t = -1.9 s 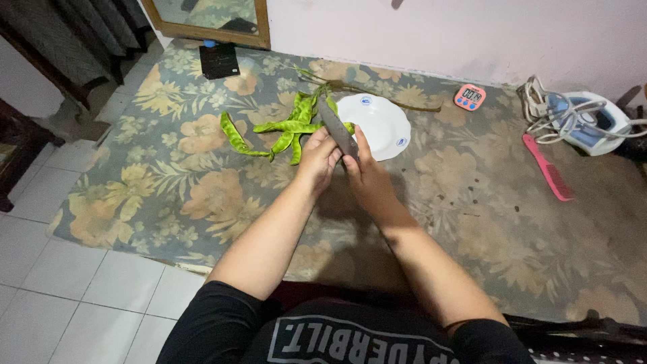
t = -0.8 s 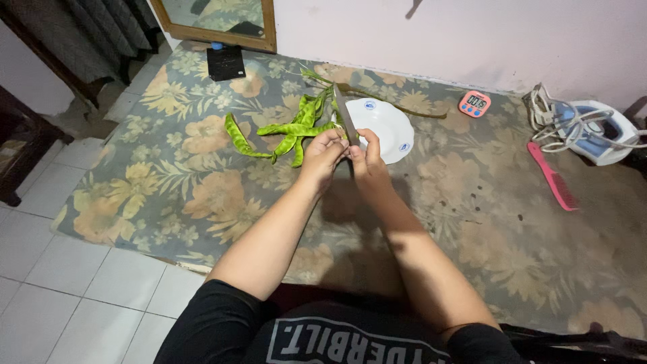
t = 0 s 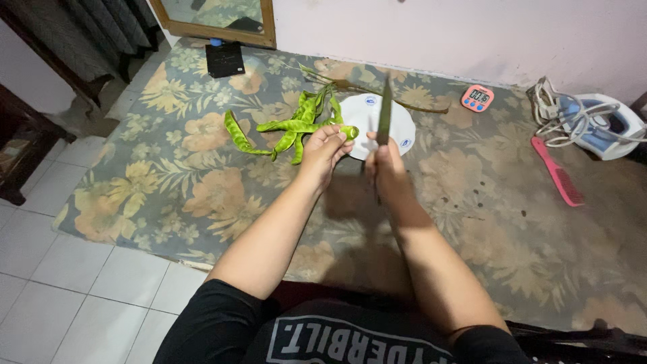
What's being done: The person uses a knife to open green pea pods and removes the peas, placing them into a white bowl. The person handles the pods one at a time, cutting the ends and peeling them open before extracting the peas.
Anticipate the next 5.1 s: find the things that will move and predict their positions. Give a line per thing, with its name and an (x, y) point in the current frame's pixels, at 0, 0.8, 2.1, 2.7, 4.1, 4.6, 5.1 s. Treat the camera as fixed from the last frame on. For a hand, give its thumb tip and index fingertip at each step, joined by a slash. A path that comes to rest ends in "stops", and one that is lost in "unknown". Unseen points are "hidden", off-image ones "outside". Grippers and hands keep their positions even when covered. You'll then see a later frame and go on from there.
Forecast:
steel kitchen knife: (383, 131) (398, 128) (396, 128) (393, 136) (384, 135) stops
left hand: (340, 136)/(342, 130) (354, 147)/(352, 140) (355, 150)/(354, 143) (359, 150)/(358, 141) (361, 159)/(364, 146) (359, 158)/(364, 154) (359, 155)/(361, 154)
right hand: (384, 146)/(369, 135) (373, 146)/(373, 148) (373, 149)/(374, 150) (375, 151)/(372, 153) (371, 156)/(370, 156) stops

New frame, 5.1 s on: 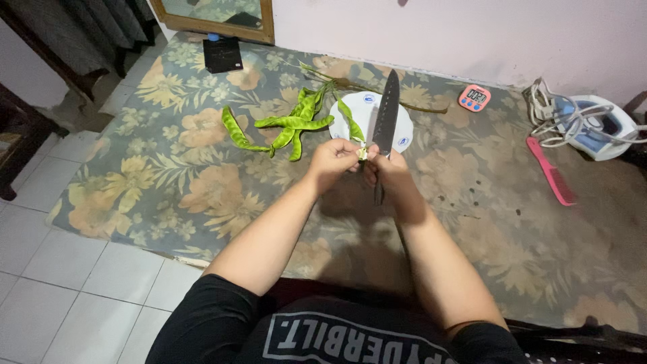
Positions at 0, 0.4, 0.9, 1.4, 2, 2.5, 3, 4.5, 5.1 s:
steel kitchen knife: (384, 135) (388, 137) (391, 141) (395, 138) (388, 136) (355, 140) (348, 146) (355, 149) (348, 148)
left hand: (357, 154)/(359, 152) (353, 148)/(358, 147) (340, 131)/(342, 128) (376, 125)/(372, 124) (352, 146)/(354, 142) (344, 147)/(342, 141) (341, 142)/(344, 140) stops
right hand: (371, 152)/(370, 157) (378, 147)/(376, 156) (378, 152)/(380, 160) (386, 153)/(386, 156) (373, 152)/(371, 154) (366, 160)/(365, 137) (358, 164)/(359, 138) (366, 159)/(360, 138) (357, 165)/(360, 138)

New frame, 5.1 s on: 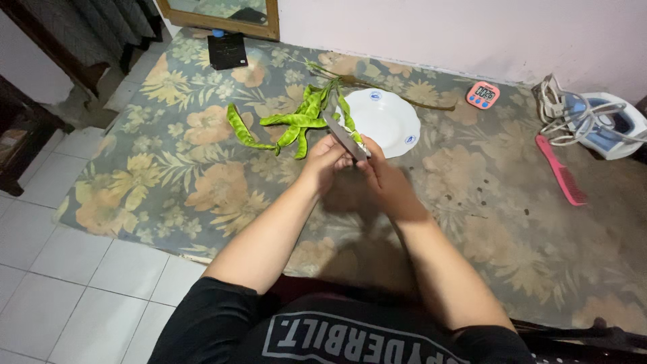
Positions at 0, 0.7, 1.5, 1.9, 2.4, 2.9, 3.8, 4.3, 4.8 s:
steel kitchen knife: (352, 146) (350, 140) (370, 142) (372, 144) (380, 179) (357, 190) stops
left hand: (345, 141)/(350, 142) (350, 146)/(354, 145) (349, 149)/(357, 144) (331, 132)/(338, 127) (306, 119)/(308, 127) (345, 145)/(341, 156) (364, 161)/(364, 155) (360, 155)/(356, 140) (351, 154)/(355, 150)
right hand: (361, 163)/(364, 136) (356, 163)/(369, 138) (382, 148)/(364, 160) (385, 146)/(365, 147) (386, 195)/(385, 175) (370, 169)/(372, 155) (373, 156)/(372, 161) (376, 151)/(371, 159) (366, 154)/(364, 155)

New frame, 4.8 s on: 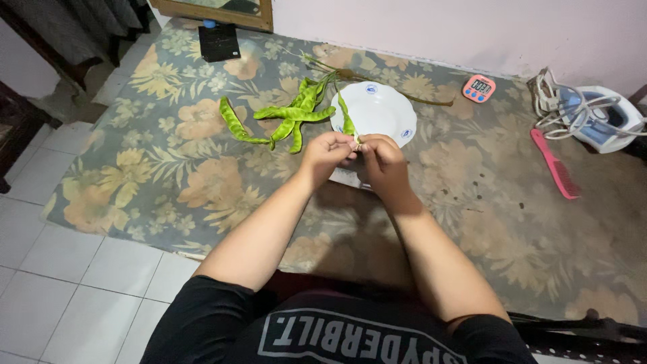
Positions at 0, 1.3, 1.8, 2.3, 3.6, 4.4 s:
bunch of green pods on a stalk: (305, 103) (308, 102) (307, 99) (300, 106) (300, 89) (300, 96)
left hand: (349, 146)/(352, 141) (356, 152)/(353, 145) (351, 146)/(349, 142) (351, 107)/(350, 98) (312, 98)/(308, 73) (343, 122)/(346, 106)
right hand: (364, 145)/(362, 146) (361, 152)/(364, 147) (358, 145)/(364, 144) (361, 118)/(363, 105) (358, 117)/(355, 119) (354, 119)/(356, 110)

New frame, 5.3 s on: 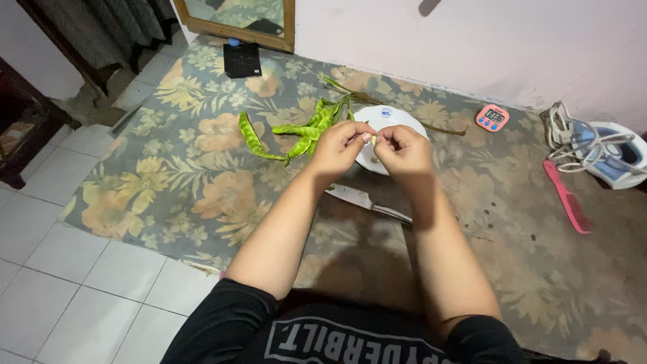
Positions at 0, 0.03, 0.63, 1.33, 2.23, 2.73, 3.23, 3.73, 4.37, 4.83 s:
bunch of green pods on a stalk: (322, 118) (323, 118) (320, 119) (322, 118) (340, 120) (325, 112) (324, 119) (331, 110) stops
small pale green shelled pea: (373, 140) (373, 139) (374, 132) (371, 126) (398, 144) hidden hidden hidden hidden hidden
left hand: (367, 137)/(371, 132) (367, 137)/(372, 132) (367, 132)/(369, 127) (365, 130)/(367, 125) (336, 113)/(336, 110) (354, 126)/(360, 120) (341, 130)/(342, 158) (342, 121)/(338, 127) (350, 126)/(355, 120) (348, 122)/(349, 137)
right hand: (378, 140)/(379, 138) (379, 139)/(379, 139) (383, 131)/(380, 132) (375, 131)/(377, 126) (405, 141)/(404, 147) (376, 153)/(373, 131) (369, 139)/(363, 138) (349, 174)/(349, 167) (361, 147)/(360, 138) (351, 155)/(354, 150)

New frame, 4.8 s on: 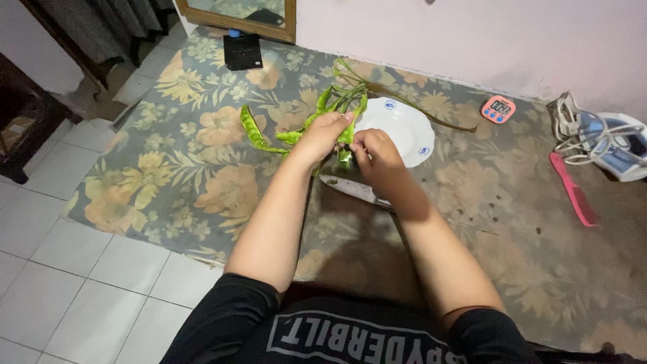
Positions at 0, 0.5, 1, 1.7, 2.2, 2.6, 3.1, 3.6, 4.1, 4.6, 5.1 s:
bunch of green pods on a stalk: (334, 105) (328, 107) (334, 105) (339, 110) (331, 119) (319, 122) (331, 121) (347, 125) (336, 124) (343, 120) (333, 109)
left hand: (349, 114)/(351, 129) (357, 124)/(352, 138) (340, 111)/(348, 113) (355, 125)/(336, 109) (325, 99)/(322, 96) (271, 79)/(269, 75) (324, 100)/(318, 90) (352, 117)/(347, 108) (253, 80)/(245, 76) (333, 113)/(333, 118) (340, 140)/(342, 130)
right hand: (352, 147)/(355, 142) (377, 133)/(376, 133) (364, 134)/(364, 124) (368, 135)/(366, 130) (357, 139)/(356, 139) (346, 157)/(353, 163) (361, 148)/(366, 136) (347, 146)/(355, 132) (339, 156)/(345, 139) (447, 166)/(451, 158) (433, 95)/(438, 82)

